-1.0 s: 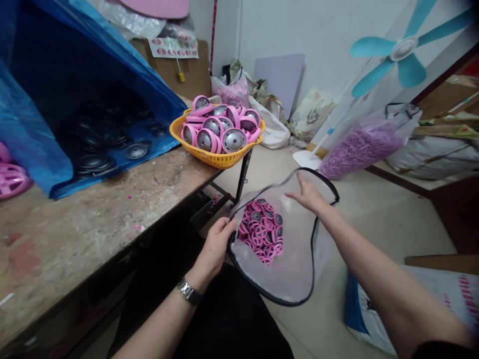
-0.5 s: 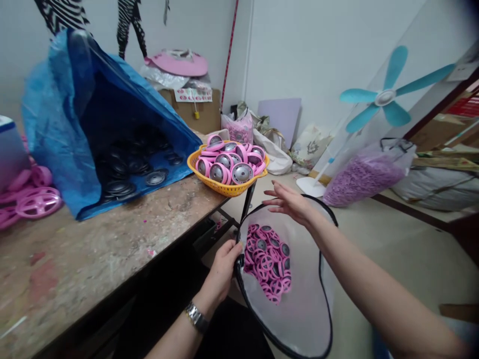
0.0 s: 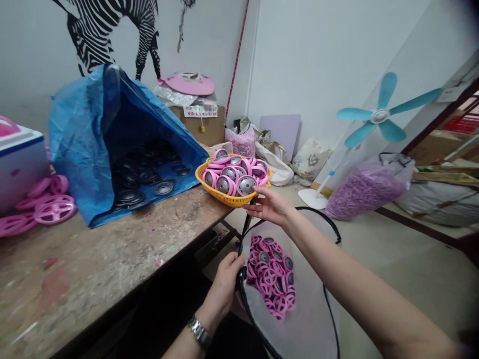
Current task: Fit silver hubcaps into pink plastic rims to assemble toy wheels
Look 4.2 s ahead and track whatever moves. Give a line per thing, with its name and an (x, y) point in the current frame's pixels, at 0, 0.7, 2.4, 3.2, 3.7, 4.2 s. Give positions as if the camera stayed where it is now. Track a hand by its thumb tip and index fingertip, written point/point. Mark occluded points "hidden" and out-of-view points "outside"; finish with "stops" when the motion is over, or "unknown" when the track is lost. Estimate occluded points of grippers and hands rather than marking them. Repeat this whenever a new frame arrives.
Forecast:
translucent bag with black trim: (288, 279) (290, 286) (287, 293) (287, 307) (285, 298) (291, 288)
yellow plastic basket: (234, 183) (240, 185) (295, 248) (283, 207) (232, 180) (229, 184)
left hand: (248, 254)/(243, 266) (248, 255)/(242, 267) (248, 259)/(239, 268) (243, 260)/(240, 266) (248, 268)/(243, 274) (259, 277)/(251, 269)
right hand: (252, 190)/(251, 190) (259, 201)/(255, 196) (288, 227)/(291, 214) (323, 212)/(305, 197) (258, 185)/(257, 184) (317, 270)/(338, 247)

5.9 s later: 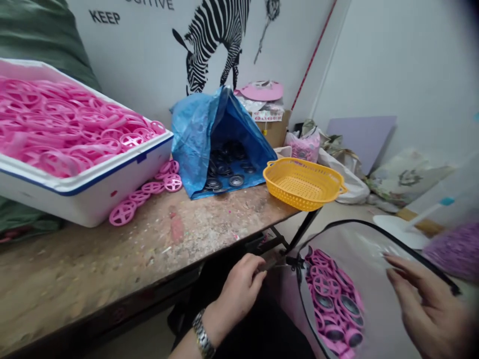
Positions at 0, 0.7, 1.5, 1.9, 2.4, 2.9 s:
handful of pink plastic rims: (170, 178) (170, 178) (170, 181) (172, 184) (177, 206) (170, 208)
left hand: (263, 273)/(268, 269) (183, 250)/(191, 245) (178, 178)/(174, 172) (181, 174)/(176, 170) (188, 195)/(186, 195) (162, 178)/(158, 167)
right hand: (375, 271)/(368, 256) (240, 196)/(237, 193) (230, 183)/(231, 180) stops

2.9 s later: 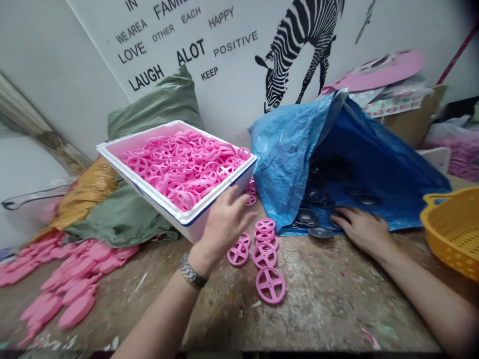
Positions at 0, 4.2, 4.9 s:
white foam box of pink rims: (180, 172) (171, 161) (175, 159)
right hand: (334, 215)/(332, 212) (218, 195)/(222, 191) (226, 275)/(224, 253)

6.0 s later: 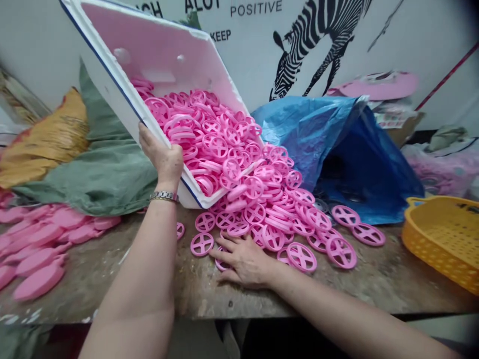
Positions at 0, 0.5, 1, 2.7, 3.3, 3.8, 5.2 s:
white foam box of pink rims: (180, 115) (179, 110) (178, 113) (181, 127) stops
pink plastic rim: hidden hidden hidden hidden (309, 235) (319, 269) (310, 270)
left hand: (174, 145)/(142, 121) (174, 146)/(141, 119) (172, 148)/(138, 124) (200, 215)/(195, 202) (266, 263)/(264, 242) (321, 280)/(306, 270) (310, 280)/(300, 284)
right hand: (215, 282)/(208, 252) (214, 279)/(209, 248) (215, 279)/(213, 248) (229, 248)/(228, 250) (325, 229)/(313, 232) (337, 260)/(323, 264) (347, 218)/(342, 213)

